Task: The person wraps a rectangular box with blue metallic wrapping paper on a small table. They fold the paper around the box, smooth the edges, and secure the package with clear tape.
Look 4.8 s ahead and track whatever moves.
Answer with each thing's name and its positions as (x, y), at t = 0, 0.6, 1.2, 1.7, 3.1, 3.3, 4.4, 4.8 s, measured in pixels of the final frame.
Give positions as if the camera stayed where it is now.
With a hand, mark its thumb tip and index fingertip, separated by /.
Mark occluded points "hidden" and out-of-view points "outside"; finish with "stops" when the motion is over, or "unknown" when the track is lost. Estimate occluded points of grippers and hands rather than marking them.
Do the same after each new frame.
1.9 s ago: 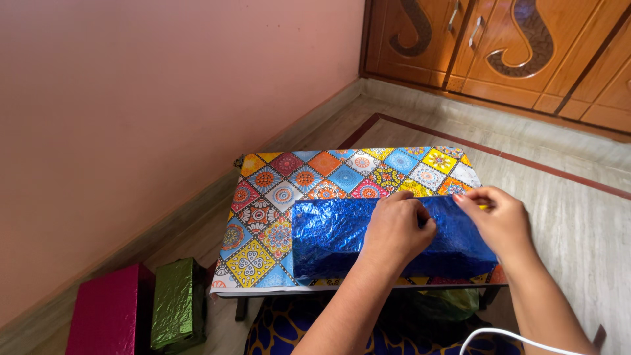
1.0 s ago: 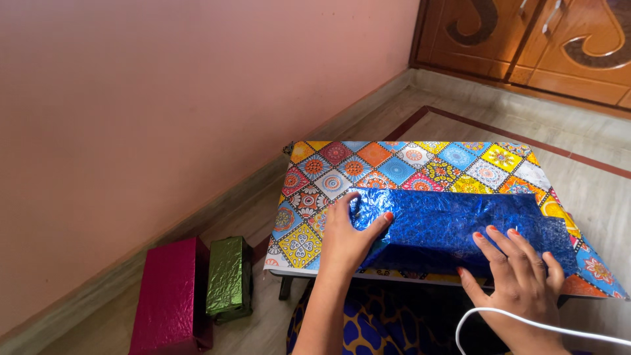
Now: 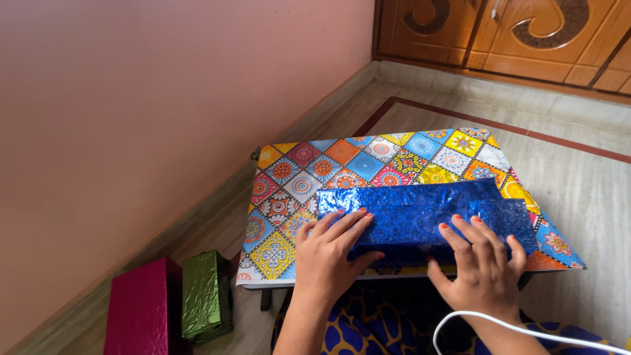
small piece of clear tape: hidden hidden hidden (529, 202) (393, 234) (379, 214) (372, 211) hidden
left hand: (382, 256)/(368, 214) (376, 254)/(361, 216) (365, 240)/(352, 220) (372, 238)/(360, 218) (374, 233)/(367, 218) (372, 235)/(364, 220) (375, 239)/(366, 220) (366, 254)/(357, 243)
right hand: (431, 262)/(444, 229) (553, 220)/(558, 209) (548, 207)/(535, 208) (533, 204)/(527, 206) (403, 225)/(401, 225) (381, 209)/(387, 209) (371, 206)/(390, 178) (381, 186)/(388, 176)

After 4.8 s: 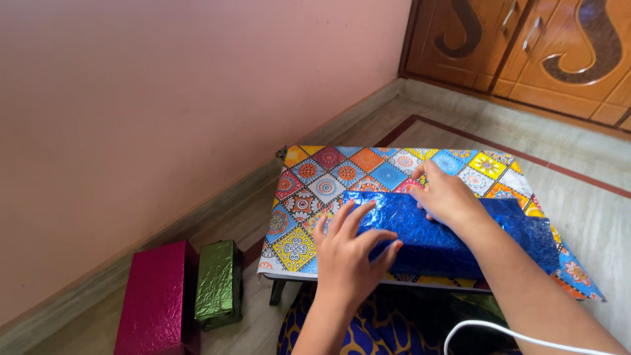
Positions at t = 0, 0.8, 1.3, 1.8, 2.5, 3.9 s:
box wrapped in blue metallic paper: (446, 235) (414, 217) (452, 213) (456, 233) (455, 241) (458, 259)
left hand: (396, 248)/(388, 237) (414, 237)/(361, 200) (446, 234)/(407, 182) (450, 222)/(431, 214) (447, 218)/(420, 166) (449, 209)/(449, 179)
right hand: (410, 188)/(417, 180) (445, 224)/(451, 195) (480, 234)/(500, 184) (482, 228)/(484, 210) (497, 222)/(491, 188) (493, 213)/(511, 203)

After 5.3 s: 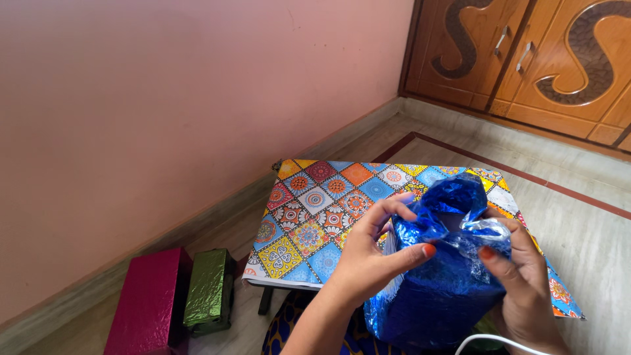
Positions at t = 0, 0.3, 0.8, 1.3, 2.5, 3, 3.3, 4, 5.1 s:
box wrapped in blue metallic paper: (441, 274) (445, 278) (446, 286) (449, 288) (449, 276) (402, 244) (370, 230) (420, 277) (442, 264)
left hand: (432, 255)/(414, 220) (431, 257)/(406, 193) (430, 261)/(448, 242) (430, 301)/(451, 275) (444, 313)/(428, 246) (428, 307)/(448, 256) (431, 297)/(467, 266) (422, 332)/(415, 255) (415, 288)/(434, 280)
right hand: (482, 247)/(481, 216) (472, 250)/(499, 201) (479, 262)/(468, 239) (484, 276)/(480, 272) (477, 304)/(479, 259) (474, 291)/(489, 256) (459, 277)/(475, 246) (453, 318)/(475, 290) (532, 231)/(521, 227)

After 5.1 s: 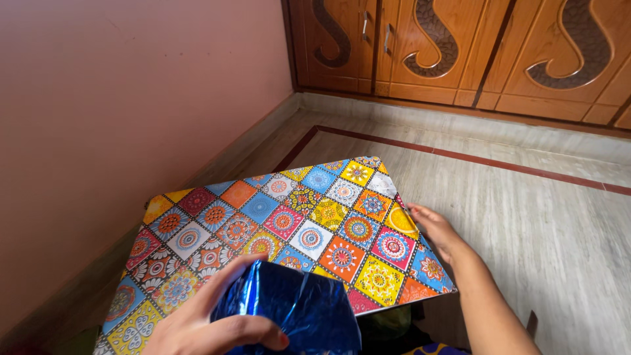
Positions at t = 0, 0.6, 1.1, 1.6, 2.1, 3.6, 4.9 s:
box wrapped in blue metallic paper: (286, 311) (288, 306) (287, 312) (284, 316) (284, 334) outside outside
small tape roll with red and white core: (408, 207) (419, 212) (419, 208) (402, 220) (432, 226) (295, 338) (308, 349)
left hand: (257, 352)/(273, 339) (255, 353)/(270, 334) (250, 353)/(271, 335) outside/(272, 334) outside/(276, 338) outside outside
right hand: (415, 211)/(408, 208) (421, 216)/(415, 212) (429, 211)/(419, 206) (403, 235)/(398, 234) (431, 232)/(421, 222) (301, 330)/(298, 313) (315, 341)/(312, 328)

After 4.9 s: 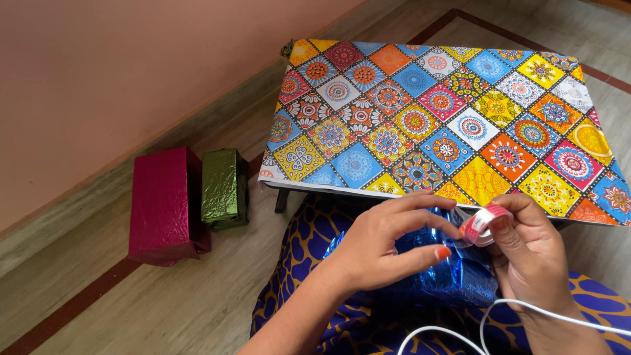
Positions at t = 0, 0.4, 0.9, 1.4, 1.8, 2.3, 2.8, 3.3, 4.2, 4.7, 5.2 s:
box wrapped in blue metallic paper: (429, 264) (429, 263) (439, 264) (436, 259) (442, 257) (447, 260) (448, 262) (451, 261) (453, 259) (444, 252) (447, 246)
small tape roll with red and white core: (486, 225) (486, 225) (481, 227) (486, 230) (482, 232) (488, 235) (491, 246) (502, 259) (509, 272) (538, 281) (513, 274)
left hand: (444, 265)/(448, 237) (433, 244)/(437, 231) (430, 238)/(430, 235) (415, 266)/(434, 244) (439, 311)/(443, 223) (455, 306)/(454, 226) (449, 306)/(449, 245) (443, 309)/(453, 241) (432, 307)/(432, 268) (418, 300)/(415, 261) (422, 291)/(457, 245)
right hand: (504, 219)/(493, 209) (505, 219)/(492, 210) (499, 225)/(493, 213) (507, 227)/(501, 217) (503, 230)/(495, 219) (508, 238)/(502, 224) (505, 250)/(497, 232) (514, 270)/(501, 245) (522, 285)/(487, 260) (545, 296)/(529, 254) (523, 291)/(510, 269)

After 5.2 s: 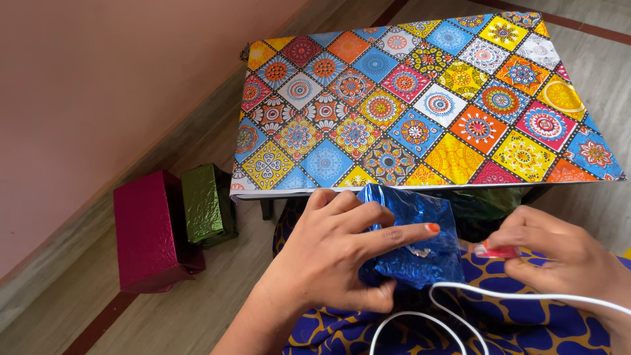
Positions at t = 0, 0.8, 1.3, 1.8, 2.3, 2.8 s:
box wrapped in blue metallic paper: (409, 242) (371, 237) (347, 238) (411, 226) (355, 252) (365, 250)
small tape roll with red and white core: (496, 251) (449, 242) (415, 236) (443, 185) (378, 242) (369, 247)
left hand: (391, 292)/(419, 239) (355, 250)/(341, 197) (384, 260)/(278, 190) (400, 197)/(344, 142) (348, 222)/(325, 184) (374, 260)/(364, 212)
right hand: (509, 267)/(492, 247) (430, 264)/(424, 245) (418, 254)/(413, 215) (455, 227)/(454, 172) (380, 268)/(399, 233) (373, 279)/(374, 261)

